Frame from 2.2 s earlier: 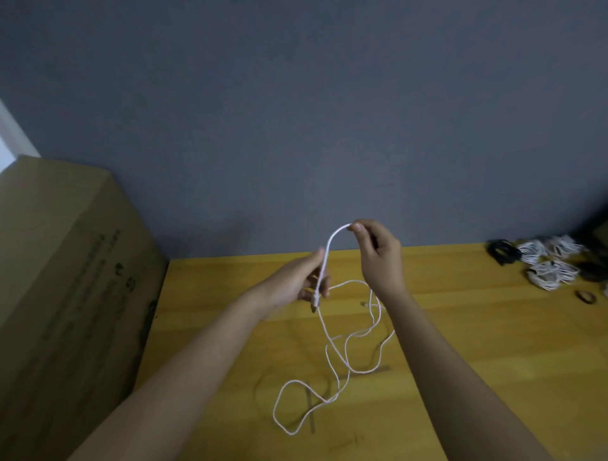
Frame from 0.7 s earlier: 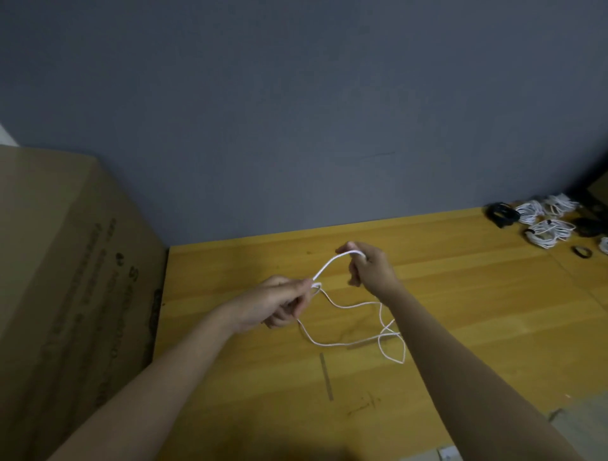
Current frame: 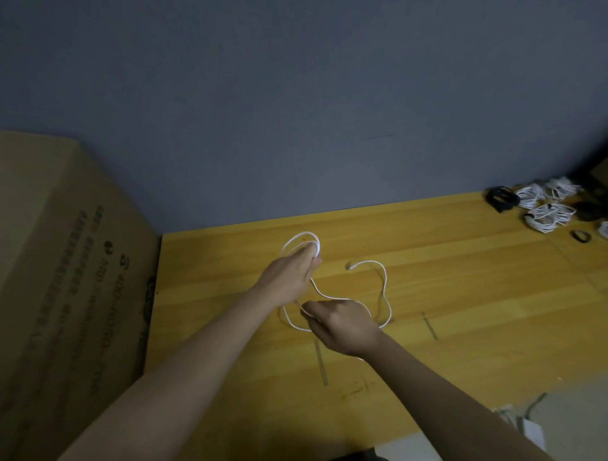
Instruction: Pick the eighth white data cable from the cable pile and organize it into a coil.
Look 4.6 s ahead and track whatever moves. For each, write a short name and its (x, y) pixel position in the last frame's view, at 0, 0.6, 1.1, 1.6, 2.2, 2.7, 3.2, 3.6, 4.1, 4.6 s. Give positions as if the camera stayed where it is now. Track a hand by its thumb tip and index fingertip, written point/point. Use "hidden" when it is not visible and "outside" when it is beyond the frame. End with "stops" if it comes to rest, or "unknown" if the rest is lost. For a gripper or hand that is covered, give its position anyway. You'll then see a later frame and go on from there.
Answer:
white data cable: (316, 283) (332, 273) (298, 279) (316, 269) (320, 237) (318, 251) (322, 261) (322, 262) (317, 271) (295, 261)
left hand: (317, 259)/(311, 264) (320, 268)/(309, 288) (306, 257)/(305, 252) (289, 246)/(275, 259) (235, 207)/(233, 229) (302, 227)/(287, 242) (323, 251)/(297, 260) (323, 232)/(320, 247) (308, 241)/(307, 259) (285, 221)/(288, 232)
right hand: (310, 320)/(311, 316) (345, 271)/(340, 287) (315, 305)/(314, 301) (360, 303)/(360, 302) (396, 264)/(400, 264) (321, 262)/(326, 226) (317, 257)/(307, 264) (342, 234)/(330, 259) (326, 242)/(323, 260) (300, 309)/(294, 294)

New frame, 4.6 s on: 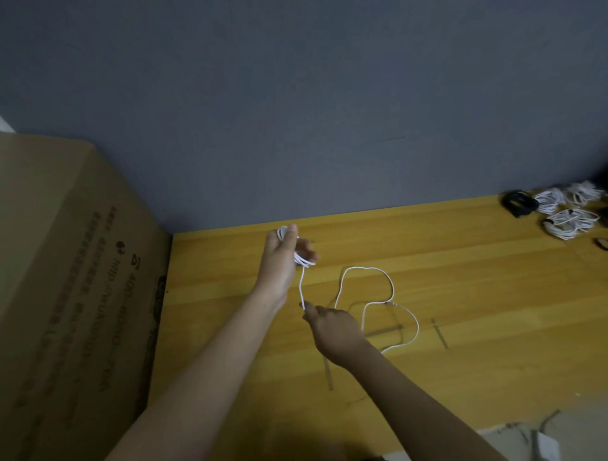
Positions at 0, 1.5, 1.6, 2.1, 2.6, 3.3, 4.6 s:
white data cable: (302, 265) (303, 259) (308, 265) (319, 267) (329, 266) (313, 262) (320, 287)
left hand: (293, 225)/(295, 236) (314, 229)/(310, 232) (309, 236)/(303, 236) (308, 253)/(320, 250) (321, 230)/(322, 257) (302, 227)/(299, 253) (318, 261)/(310, 285)
right hand: (306, 314)/(301, 298) (298, 307)/(298, 300) (299, 306)/(300, 302) (341, 272)/(340, 276) (333, 250)/(316, 256) (364, 235)/(350, 237) (347, 253)/(344, 261)

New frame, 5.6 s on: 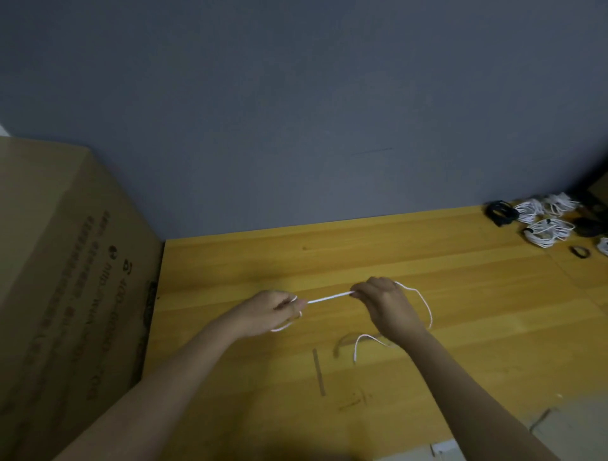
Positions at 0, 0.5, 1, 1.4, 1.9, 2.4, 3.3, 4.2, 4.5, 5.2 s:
white data cable: (304, 304) (294, 253) (289, 283) (316, 283) (307, 269) (293, 260) (315, 271) (319, 311) (328, 303) (335, 295)
left hand: (305, 299)/(293, 320) (287, 245)/(297, 250) (301, 288)/(292, 292) (316, 271)/(310, 291) (301, 249)/(316, 267) (311, 270)/(301, 271) (311, 249)/(307, 270) (327, 293)/(316, 323) (321, 268)/(306, 304) (333, 260)/(334, 281)
right hand: (356, 293)/(354, 291) (322, 303)/(317, 312) (326, 316)/(333, 318) (398, 236)/(390, 233) (326, 294)/(320, 307) (315, 314)/(311, 314) (337, 295)/(328, 296) (342, 289)/(340, 290) (340, 276)/(321, 280) (343, 268)/(334, 275)

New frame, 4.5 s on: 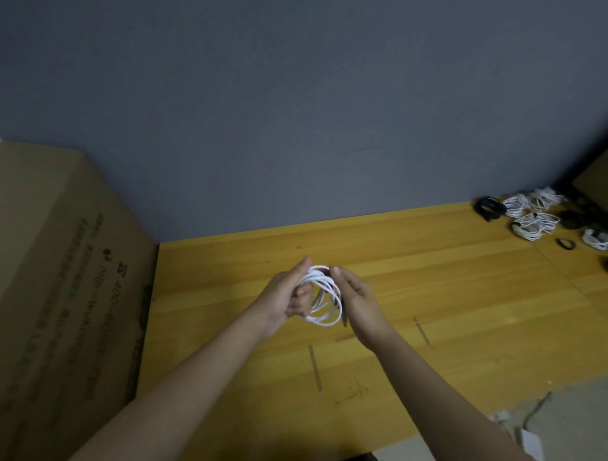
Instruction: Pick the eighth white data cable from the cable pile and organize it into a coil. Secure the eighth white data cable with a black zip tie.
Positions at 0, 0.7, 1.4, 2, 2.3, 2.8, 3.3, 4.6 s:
white data cable: (321, 296) (327, 288) (437, 295) (582, 317) (598, 305) outside outside outside
black cable tie strap: (565, 243) (565, 243) (565, 243) (565, 243) (565, 243) (565, 243) (568, 243) outside
left hand: (312, 261)/(299, 297) (325, 254)/(326, 275) (435, 281)/(425, 287) (589, 304)/(564, 312) (559, 271)/(547, 271) (587, 243)/(581, 246) (574, 237)/(562, 246) outside
right hand: (332, 269)/(313, 274) (335, 261)/(326, 269) (453, 281)/(441, 274) (586, 310)/(588, 321) (606, 298)/outside outside outside outside

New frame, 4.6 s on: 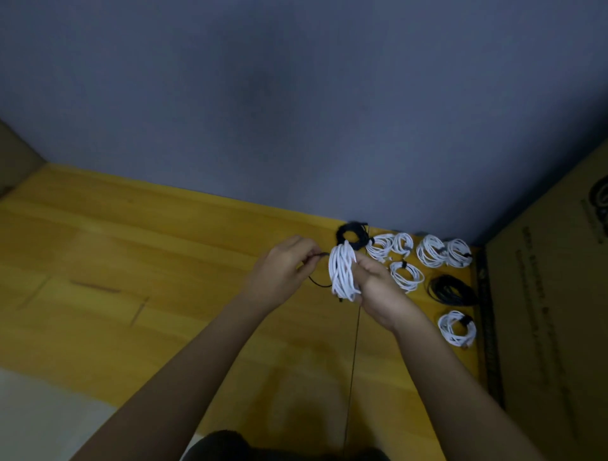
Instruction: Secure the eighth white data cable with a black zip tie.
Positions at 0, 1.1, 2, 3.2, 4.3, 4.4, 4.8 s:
white data cable: (343, 272) (319, 283) (319, 286) (301, 293) (296, 291) (295, 291) (297, 305)
black cable tie strap: (317, 270) (294, 286) (296, 287) (298, 249) (308, 272) (305, 273) (317, 262)
left hand: (315, 257)/(317, 256) (305, 262)/(304, 272) (301, 269)/(302, 272) (295, 258)/(299, 269) (296, 266)/(303, 268) (296, 264)/(302, 266) (299, 271)/(310, 282)
right hand: (339, 257)/(324, 258) (311, 266)/(295, 269) (317, 266)/(302, 275) (308, 276)/(295, 279) (306, 286)/(300, 254) (304, 283)/(298, 263) (303, 272)/(305, 267)

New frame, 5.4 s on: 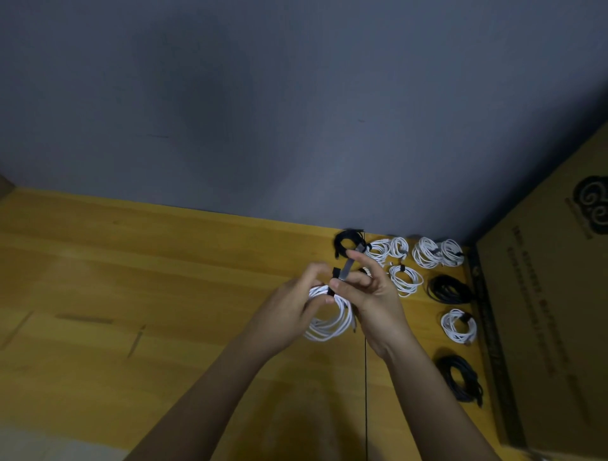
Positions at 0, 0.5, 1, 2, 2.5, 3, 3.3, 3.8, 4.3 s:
white data cable: (329, 314) (330, 308) (332, 309) (320, 306) (320, 302) (327, 297) (328, 288) (332, 273) (338, 274)
black cable tie strap: (343, 272) (345, 268) (339, 269) (328, 262) (332, 261) (326, 277) (325, 277) (332, 261) (331, 263)
left hand: (333, 292)/(335, 276) (324, 293)/(337, 273) (344, 325)/(352, 303) (331, 286)/(316, 272) (329, 275)/(332, 268) (330, 267)/(338, 257) (337, 266)/(338, 244) (336, 247)/(346, 235) (341, 253)/(337, 246)
right hand: (331, 283)/(343, 251) (343, 274)/(340, 253) (331, 276)/(336, 260) (325, 268)/(326, 253) (332, 273)/(346, 232) (344, 269)/(343, 258) (344, 261)/(343, 254) (339, 254)/(332, 242) (350, 259)/(335, 255)

